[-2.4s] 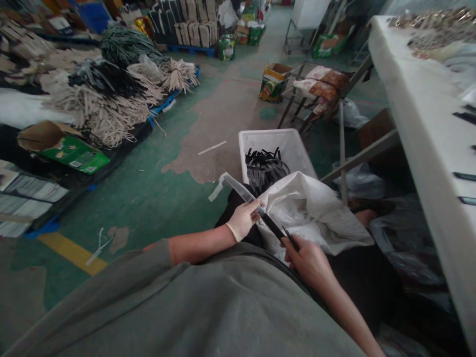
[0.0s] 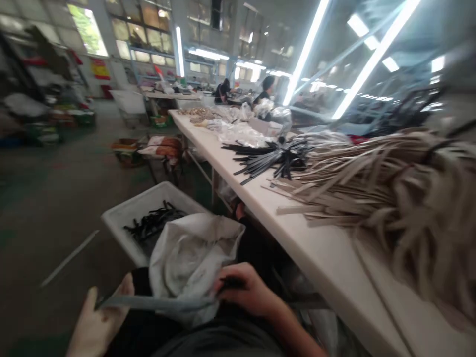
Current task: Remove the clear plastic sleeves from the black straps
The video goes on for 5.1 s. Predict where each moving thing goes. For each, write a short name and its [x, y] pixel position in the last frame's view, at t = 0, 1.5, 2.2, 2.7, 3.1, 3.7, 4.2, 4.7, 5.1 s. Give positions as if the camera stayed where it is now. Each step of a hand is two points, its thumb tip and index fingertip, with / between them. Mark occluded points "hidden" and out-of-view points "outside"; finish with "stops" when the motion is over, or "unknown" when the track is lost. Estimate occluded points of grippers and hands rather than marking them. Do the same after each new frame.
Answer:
black strap: [160, 303] [221, 256] hidden hidden hidden hidden hidden hidden hidden
clear plastic sleeve: [152, 302] [214, 260] hidden hidden hidden hidden hidden hidden hidden
clear plastic sleeve: hidden hidden hidden [186, 238] [203, 246] [209, 273] [207, 270] [200, 255] [204, 257]
black thread snips: [232, 284] hidden [205, 266] [212, 275] [223, 240] [224, 250] [224, 257] [228, 249] [227, 253]
white woven sack: [193, 260] [193, 260] [193, 260] [207, 251] [203, 252] stops
left hand: [115, 274]/[125, 261] [166, 234]/[171, 239] [197, 268]/[195, 263] [178, 249]/[183, 248] [205, 251]/[211, 247] [212, 260]/[217, 264] [212, 259]/[214, 264] [191, 246]/[192, 250] [212, 262]/[211, 267]

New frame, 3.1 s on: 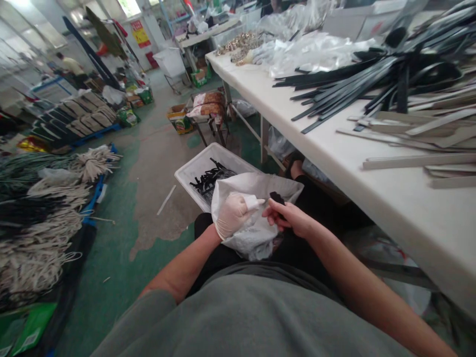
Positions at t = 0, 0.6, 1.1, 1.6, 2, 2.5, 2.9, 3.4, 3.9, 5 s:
black strap: hidden hidden hidden hidden hidden [271, 224] [295, 219] [274, 228] [273, 223] [262, 222]
clear plastic sleeve: [254, 203] [262, 228] [259, 224] [252, 211] [256, 213] [255, 214] [236, 197] [246, 206] [245, 207] [236, 203]
black thread snips: [277, 199] [277, 208] [277, 215] [282, 208] [282, 212] [275, 225] [322, 233] [297, 240] [292, 239] [289, 233]
left hand: [257, 208]/[263, 205] [264, 217]/[270, 221] [265, 216]/[267, 220] [242, 202]/[243, 205] [264, 218]/[264, 222] [266, 217]/[264, 215] [245, 196]/[243, 202] [254, 201]/[254, 208] [253, 200]/[253, 207] [257, 213]/[260, 220]

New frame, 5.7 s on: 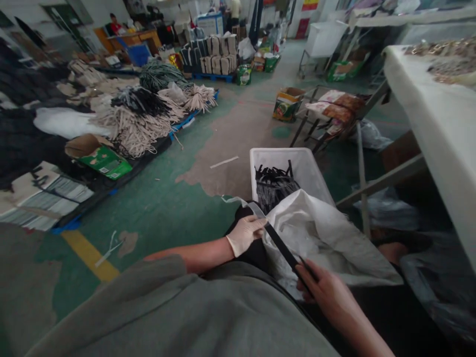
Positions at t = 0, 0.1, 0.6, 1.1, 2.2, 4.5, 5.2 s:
black strap: [283, 248] [283, 247] [284, 239] [288, 234] [289, 268] hidden hidden
clear plastic sleeve: [249, 206] [252, 208] [270, 222] [276, 221] [288, 264] hidden hidden
black thread snips: [309, 270] [313, 271] [312, 268] [326, 264] [423, 352] outside [362, 279]
left hand: [274, 225]/[270, 226] [276, 228]/[271, 230] [295, 246]/[288, 249] [305, 248]/[298, 252] [286, 193]/[293, 194] unknown
right hand: [293, 260]/[295, 274] [295, 262]/[298, 276] [302, 266]/[305, 285] [316, 258]/[310, 268] [391, 332]/[367, 329] [416, 337]/[390, 317] [339, 268]/[329, 273]

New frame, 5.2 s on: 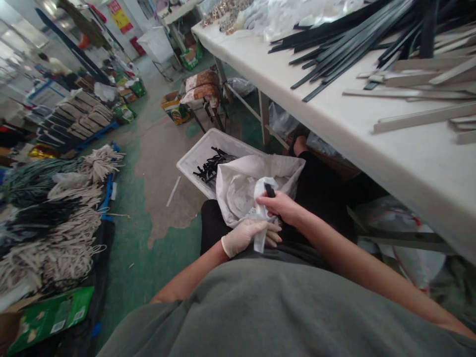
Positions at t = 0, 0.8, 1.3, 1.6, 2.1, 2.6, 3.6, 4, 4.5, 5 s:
black strap: hidden hidden hidden hidden [278, 211] [279, 216] [281, 216] [283, 214] [267, 204] [193, 210]
clear plastic sleeve: [261, 218] [272, 197] [261, 197] [266, 199] [262, 198] [258, 191] [260, 194] [264, 199] [256, 196] [171, 206]
black thread snips: [269, 190] [276, 182] [281, 206] [281, 204] [289, 213] [299, 232] [303, 225] [301, 226] [286, 214] [215, 210]
left hand: [268, 222]/[279, 230] [278, 221]/[282, 226] [261, 192]/[258, 196] [269, 197]/[270, 198] [262, 193]/[259, 196] [262, 188]/[259, 193] [263, 193]/[260, 200] [268, 197]/[263, 199] [266, 201]/[268, 204] [195, 212]/[200, 211]
right hand: [254, 199]/[258, 205] [261, 188]/[264, 192] [269, 219]/[271, 219] [269, 218]/[272, 218] [279, 216]/[279, 226] [288, 229]/[295, 242] [290, 225]/[293, 240] [289, 224]/[293, 238] [275, 213]/[283, 226] [210, 215]/[221, 222]

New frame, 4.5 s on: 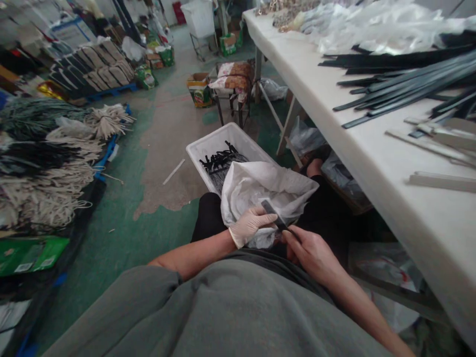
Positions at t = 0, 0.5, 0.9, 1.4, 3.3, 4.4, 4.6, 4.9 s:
black strap: [277, 219] [202, 201] [202, 215] [227, 218] [226, 232] [277, 196] [247, 160] [239, 145]
clear plastic sleeve: [268, 207] [180, 191] [171, 206] [191, 209] [222, 229] [256, 206] [241, 160] [241, 148]
black thread snips: [293, 235] [224, 209] [223, 218] [249, 219] hidden [331, 182] [341, 148] [327, 146]
left hand: [278, 216]/[277, 219] [204, 205]/[207, 205] [206, 217]/[211, 216] [213, 214]/[218, 214] [170, 185]/[175, 179] [228, 179]/[232, 188] [204, 123]/[212, 130] [229, 119]/[228, 119]
right hand: [283, 231]/[286, 245] [218, 212]/[226, 223] [220, 221]/[229, 230] [234, 223]/[246, 233] unknown

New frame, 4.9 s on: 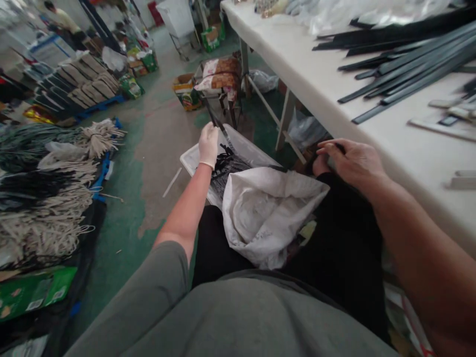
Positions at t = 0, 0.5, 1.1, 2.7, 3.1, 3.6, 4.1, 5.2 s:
clear plastic sleeve: hidden hidden hidden hidden [276, 195] [287, 198] [296, 191] [293, 176]
black thread snips: [338, 148] [275, 246] [276, 244] [295, 211] [284, 206] [306, 182] [324, 145] hidden
left hand: [219, 127]/[219, 126] [266, 206]/[259, 213] [258, 232]/[253, 228] unknown
right hand: [325, 145]/[321, 148] [273, 246]/[273, 248] [275, 247]/[276, 247] [288, 212]/[281, 217] [270, 207]/[271, 211] [284, 184]/[280, 191] [304, 136]/[302, 151] unknown

